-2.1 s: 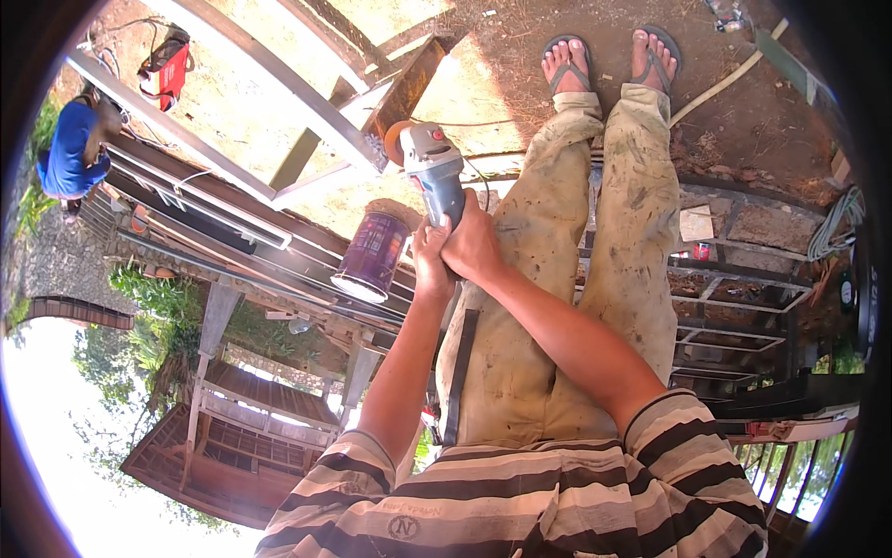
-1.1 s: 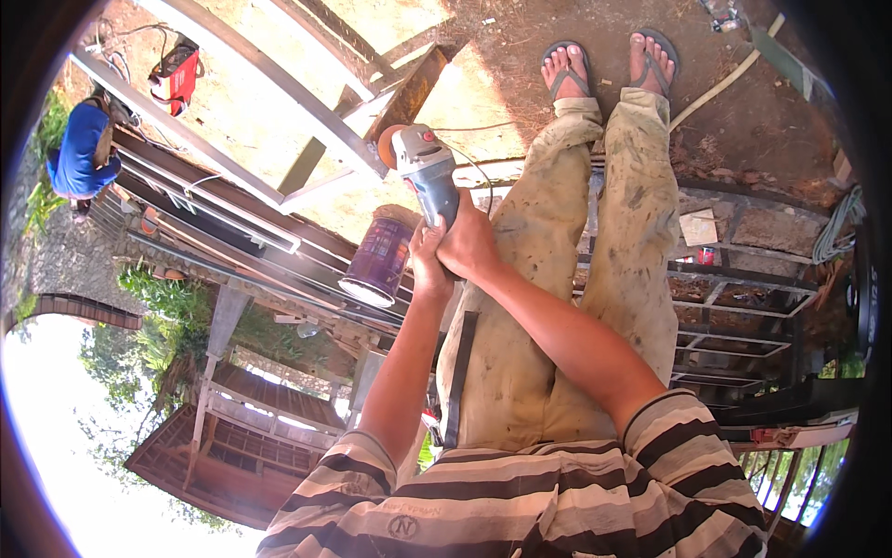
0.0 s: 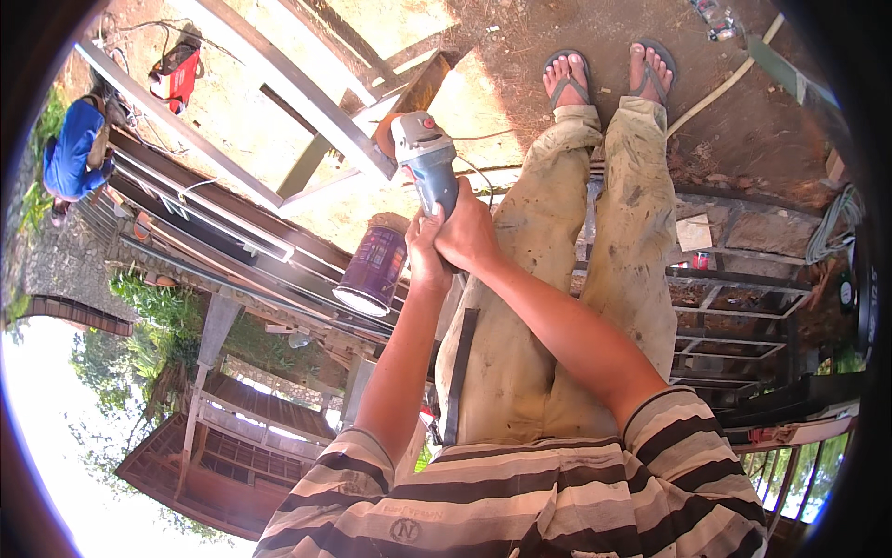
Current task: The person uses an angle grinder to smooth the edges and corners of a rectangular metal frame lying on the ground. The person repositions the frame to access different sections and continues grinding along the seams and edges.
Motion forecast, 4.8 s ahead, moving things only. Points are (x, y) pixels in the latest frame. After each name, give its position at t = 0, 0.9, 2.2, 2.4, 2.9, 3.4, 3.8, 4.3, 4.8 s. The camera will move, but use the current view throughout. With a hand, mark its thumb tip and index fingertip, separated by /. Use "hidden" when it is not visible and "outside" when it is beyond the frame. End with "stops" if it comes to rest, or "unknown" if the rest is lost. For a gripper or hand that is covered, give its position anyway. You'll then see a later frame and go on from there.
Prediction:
blue angle grinder: (428, 162) (441, 179) (636, 144) (725, 253) (215, 394) hidden hidden hidden hidden
black grinder power cord: (482, 177) (482, 177) (461, 214) (504, 208) (305, 374) (437, 234) (268, 1) outside hidden
left hand: (436, 205)/(444, 197) (450, 224)/(454, 213) (457, 231)/(433, 229) (467, 205)/(498, 187) (292, 387)/(292, 373) (456, 314)/(500, 291) (283, 83)/(321, 77) unknown
right hand: (429, 215)/(453, 191) (437, 233)/(462, 213) (579, 215)/(621, 162) (605, 299)/(658, 209) (267, 423)/(249, 375) unknown

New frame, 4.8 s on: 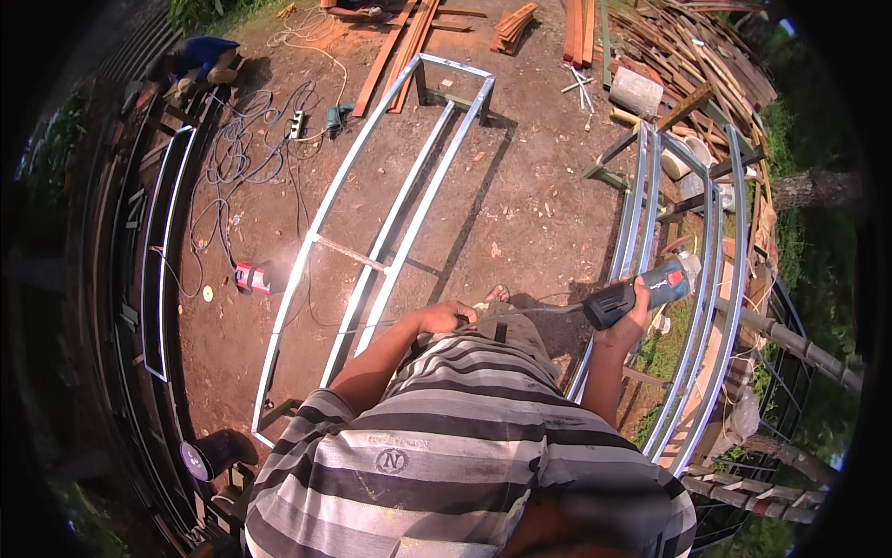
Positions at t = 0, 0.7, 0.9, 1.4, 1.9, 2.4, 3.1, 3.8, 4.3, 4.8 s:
blue angle grinder: (649, 290) (640, 128) (632, 99) (616, 83) (602, 108) (637, 172) (626, 251) (619, 326) (595, 328) (594, 314)
rectangular metal frame: (365, 251) (365, 251) (365, 251) (365, 251) (365, 251) (403, 250) (387, 260) (400, 278) (386, 256) (398, 293)
black grinder power cord: (453, 315) (456, 188) (463, 119) (475, 169) (432, 231) (451, 299) stops
left hand: (467, 326)/(469, 328) (468, 155)/(462, 155) (471, 86)/(464, 86) (489, 122)/(484, 124) (472, 167)/(465, 175) (457, 200)/(438, 196) (444, 217)/(435, 220) (464, 269)/(455, 267) (406, 295)/(395, 293) (410, 353)/(403, 357)
right hand: (640, 278)/(636, 277) (631, 120)/(630, 126) (622, 93)/(619, 100) (605, 80)/(605, 86) (593, 105)/(591, 112) (625, 175)/(626, 183) (616, 255)/(618, 261) (601, 332)/(610, 337) (578, 329)/(583, 335) (579, 311)/(580, 314)

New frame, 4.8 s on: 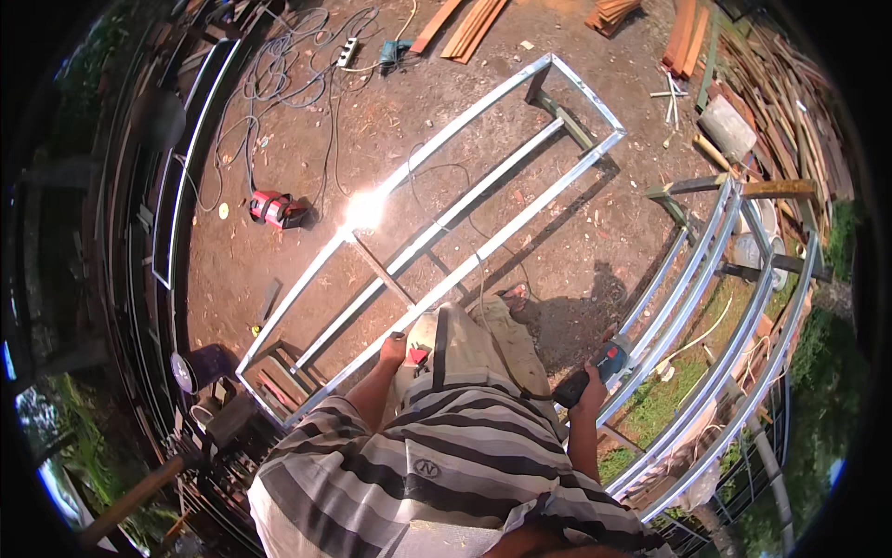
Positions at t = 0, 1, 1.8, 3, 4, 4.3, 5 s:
blue angle grinder: (596, 372) (512, 386) (502, 431) (485, 447) (473, 467) (490, 426) (524, 325)
rectangular metal frame: (411, 251) (436, 253) (436, 253) (400, 288) (372, 268) (367, 259) (390, 216)
left hand: (402, 336)/(394, 336) (328, 393)/(332, 394) (375, 281)/(377, 283) (346, 290)/(345, 297) (329, 356)/(324, 344) (395, 366)/(399, 351) (382, 344)/(377, 352)
right hand: (583, 363)/(582, 365) (501, 378)/(501, 384) (494, 435)/(494, 438) (479, 451)/(478, 456) (457, 465)/(463, 463) (473, 425)/(477, 422) (505, 329)/(512, 325)

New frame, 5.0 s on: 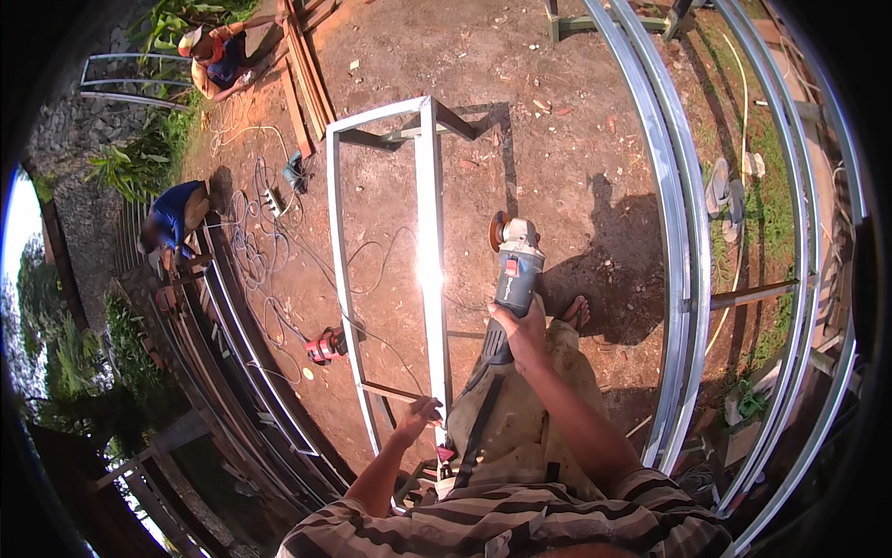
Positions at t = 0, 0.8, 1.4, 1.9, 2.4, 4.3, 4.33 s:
blue angle grinder: (514, 282) (473, 178) (479, 139) (483, 101) (473, 124) (458, 107) (456, 106)
left hand: (431, 395)/(439, 404) (485, 208)/(476, 216) (496, 174)/(475, 183) (508, 126)/(478, 141) (494, 141)/(469, 155) (489, 115)/(475, 134) (488, 114)/(476, 132)
right hand: (491, 307)/(505, 293) (473, 180)/(487, 186) (469, 134)/(495, 117) (475, 91)/(497, 83) (457, 128)/(472, 137) (454, 115)/(475, 115) (454, 115)/(475, 113)

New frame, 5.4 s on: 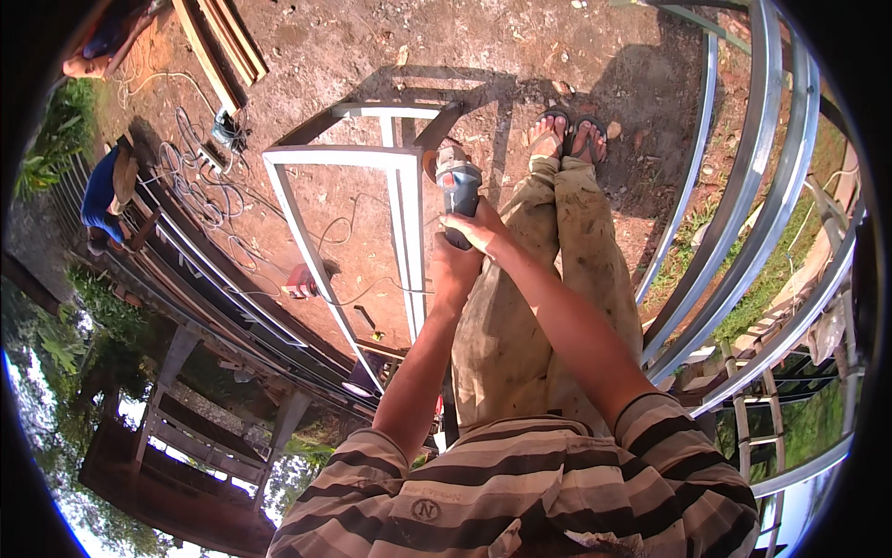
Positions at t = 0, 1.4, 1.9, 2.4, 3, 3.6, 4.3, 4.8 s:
blue angle grinder: (459, 186) (478, 119) (465, 103) stops
rectangular metal frame: (369, 258) (360, 231) (366, 217) stops
left hand: (483, 238)/(454, 241) (386, 195)/(385, 195) (388, 192)/(396, 193) (392, 192)/(405, 189) stops
right hand: (441, 216)/(459, 206) (469, 146)/(488, 123) (466, 125)/(483, 100) stops

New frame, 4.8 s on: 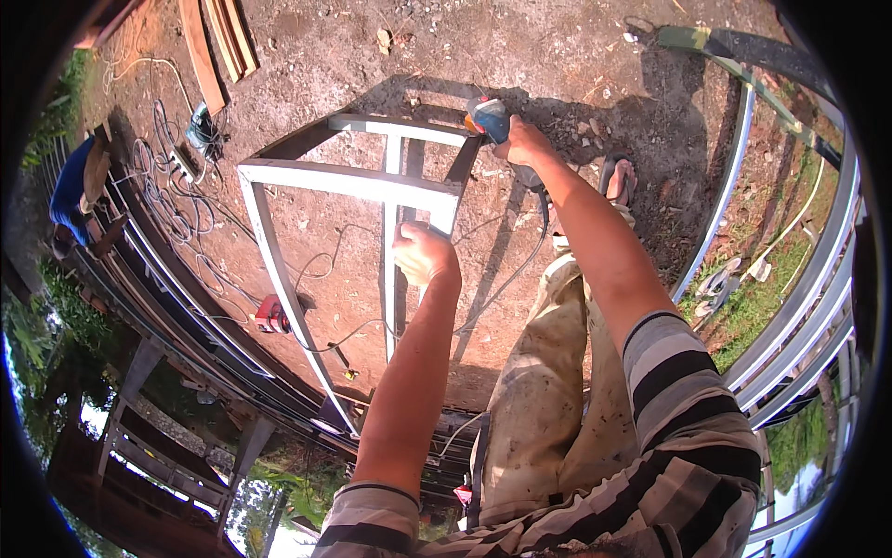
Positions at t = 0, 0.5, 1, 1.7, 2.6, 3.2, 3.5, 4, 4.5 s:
blue angle grinder: (493, 124) (489, 122) (496, 124) (502, 124) (487, 124) (484, 123) (491, 121) (489, 126) (510, 132)
right hand: (498, 151)/(516, 126) (496, 151)/(513, 124) (514, 150)/(517, 127) (506, 150)/(519, 114) (486, 149)/(507, 126) (496, 153)/(499, 140) (492, 145)/(504, 137) (491, 156)/(505, 139) (512, 154)/(521, 141)

